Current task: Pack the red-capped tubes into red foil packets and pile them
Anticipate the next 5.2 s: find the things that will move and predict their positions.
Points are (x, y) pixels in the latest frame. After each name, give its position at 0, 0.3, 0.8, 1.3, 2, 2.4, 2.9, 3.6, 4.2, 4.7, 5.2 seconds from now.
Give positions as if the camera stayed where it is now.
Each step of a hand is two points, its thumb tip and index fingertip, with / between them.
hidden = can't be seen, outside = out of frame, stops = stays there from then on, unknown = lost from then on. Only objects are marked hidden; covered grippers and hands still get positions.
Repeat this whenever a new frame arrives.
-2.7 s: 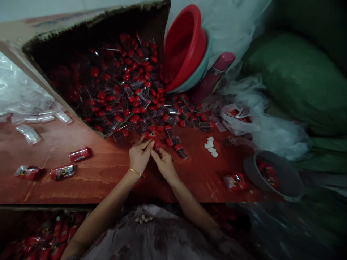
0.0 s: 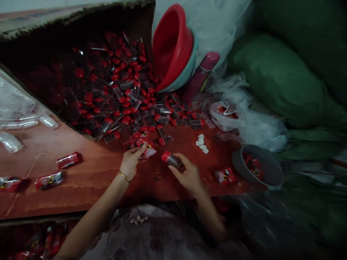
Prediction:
red printed foil packet: (147, 149) (150, 153) (147, 151) (143, 153) (148, 152) (136, 153) (97, 156) (81, 155) stops
red-capped clear tube: (171, 160) (164, 165) (162, 162) (155, 163) (156, 160) (146, 160) hidden hidden hidden hidden hidden
left hand: (148, 145)/(145, 149) (150, 148)/(148, 153) (155, 155)/(152, 154) (154, 155)/(152, 153) (155, 159)/(158, 158) (147, 151)/(151, 151) (101, 148)/(109, 149) (146, 150)/(149, 148) (150, 147)/(148, 152) (149, 149)/(148, 151) (144, 145)/(142, 148)
right hand: (171, 164)/(172, 155) (165, 171)/(165, 160) (161, 169)/(163, 158) (156, 169)/(156, 158) (156, 164)/(157, 154) (151, 165)/(149, 161) (146, 149)/(148, 148) (160, 155)/(159, 149) (153, 150)/(152, 154) (152, 151)/(151, 159) (168, 154)/(168, 147)

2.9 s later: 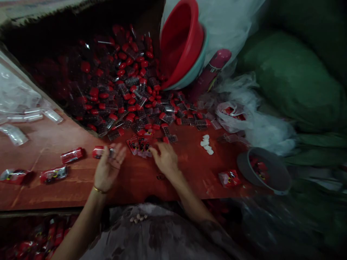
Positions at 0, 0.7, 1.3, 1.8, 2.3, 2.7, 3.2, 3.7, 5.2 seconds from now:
red printed foil packet: (102, 152) (85, 151) stops
red printed foil packet: hidden (153, 146) (154, 146) (155, 147) (150, 149) (153, 152) (153, 147) (150, 147) (83, 149)
red-capped clear tube: hidden (172, 146) (173, 145) (173, 145) (172, 149) (168, 165) (166, 162) (161, 158) hidden
left hand: (106, 145)/(114, 146) (151, 149)/(154, 147) (156, 146)/(153, 151) (155, 148)/(153, 150) (149, 144)/(147, 147) (153, 147)/(150, 149) (160, 152)/(156, 152) (159, 155)/(157, 152) (80, 144)/(94, 142)
right hand: (151, 148)/(153, 147) (165, 154)/(164, 149) (159, 149)/(157, 153) (157, 151)/(156, 158) (172, 154)/(173, 147) (168, 170)/(166, 159) (163, 165)/(162, 156) (158, 162)/(158, 152) (159, 135)/(159, 129)

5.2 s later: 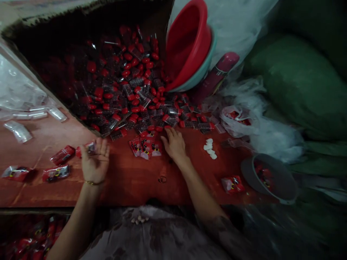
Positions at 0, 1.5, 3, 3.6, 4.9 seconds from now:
red printed foil packet: (86, 149) (66, 157) stops
red printed foil packet: (155, 148) (152, 145) (162, 147) (155, 149) (153, 149)
red-capped clear tube: hidden (170, 146) (174, 146) (175, 148) (163, 158)
left hand: (83, 144)/(97, 142) (151, 151)/(150, 145) (160, 149)/(160, 154) (154, 146)/(152, 149) (163, 158)/(158, 154)
right hand: (162, 138)/(162, 131) (155, 154)/(153, 150) (165, 150)/(162, 156) (176, 152)/(175, 147) (165, 164)/(161, 160)

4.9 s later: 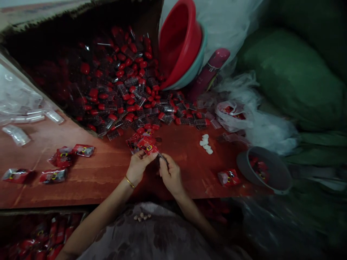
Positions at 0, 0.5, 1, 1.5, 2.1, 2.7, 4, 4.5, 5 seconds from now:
red printed foil packet: (64, 156) (64, 156) (64, 156) (64, 156) (64, 156) (64, 156) (64, 156) (64, 156) (55, 153)
red printed foil packet: (148, 146) (146, 146) (143, 146) (144, 155) (143, 152) (160, 157) (161, 162) (158, 162) (44, 155)
red-capped clear tube: (158, 155) (160, 156) (157, 157) (157, 160) (152, 158) hidden hidden hidden hidden
left hand: (157, 154)/(153, 151) (154, 150)/(155, 152) (154, 149)/(154, 149) (156, 159)/(161, 154) (159, 159)/(162, 156) (163, 165)/(164, 160) (159, 166)/(161, 158) (160, 166)/(162, 159) (71, 152)/(63, 145)
right hand: (161, 160)/(157, 156) (159, 160)/(158, 157) (156, 161)/(154, 160) (157, 163)/(154, 161) (155, 161)/(151, 162) (168, 160)/(164, 159) (158, 165)/(158, 161) (157, 164)/(155, 161) (159, 143)/(156, 140)

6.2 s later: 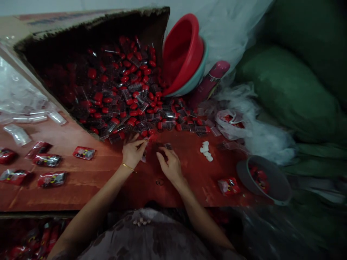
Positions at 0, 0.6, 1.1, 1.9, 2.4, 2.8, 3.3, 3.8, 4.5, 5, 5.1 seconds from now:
red printed foil packet: (146, 147) (152, 147) (150, 150) (149, 152) (150, 155) (150, 155) (150, 159) (149, 151) (140, 149) (136, 148) (134, 148)
red-capped clear tube: (167, 147) (169, 150) (169, 150) (171, 153) (167, 160) (170, 166) (164, 167) (162, 164) (153, 161) (146, 158) (145, 158)
left hand: (146, 143)/(147, 141) (150, 147)/(153, 150) (152, 155)/(149, 162) (148, 148)/(145, 150) (148, 151)/(146, 153) (147, 151)/(145, 153) (149, 156)/(147, 157) (156, 160)/(151, 156) (151, 154)/(153, 155) (146, 151)/(149, 152) (146, 153)/(148, 153)
right hand: (159, 153)/(157, 148) (156, 150)/(155, 153) (155, 153)/(153, 161) (177, 150)/(166, 145) (170, 163)/(169, 155) (171, 170)/(169, 161) (164, 173)/(163, 163) (160, 168)/(160, 157) (152, 165)/(153, 153) (150, 164)/(150, 156) (148, 162)/(148, 158)

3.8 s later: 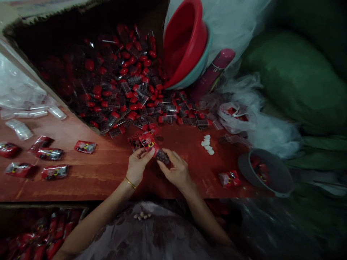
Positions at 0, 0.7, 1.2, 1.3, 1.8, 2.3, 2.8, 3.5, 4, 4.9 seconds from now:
red printed foil packet: (149, 144) (140, 142) (136, 141) (134, 141) (85, 147) (72, 157) stops
red-capped clear tube: (162, 157) (152, 154) (146, 150) (144, 150) hidden hidden hidden hidden hidden hidden
red printed foil packet: hidden hidden hidden hidden hidden (148, 144) (148, 145) (150, 138) (155, 135) (151, 141)
red-capped clear tube: hidden hidden hidden hidden (163, 118) (164, 144) (173, 144) stops
red printed foil packet: hidden hidden hidden hidden hidden hidden hidden hidden (143, 141) (144, 166)
left hand: (156, 152)/(151, 149) (151, 146)/(153, 148) (145, 144)/(148, 145) (145, 145)/(148, 146) (93, 146)/(97, 143) (147, 149)/(148, 142) (146, 149)/(149, 144) (146, 138)/(146, 136) (145, 137)/(141, 138) (151, 141)/(146, 151)
right hand: (160, 160)/(160, 150) (152, 158)/(153, 146) (150, 157)/(150, 149) (148, 155)/(148, 151) (156, 124)/(159, 117) (162, 152)/(164, 142) (154, 152)/(152, 149) (152, 140)/(150, 148) (159, 133)/(160, 141) (152, 143)/(155, 153)

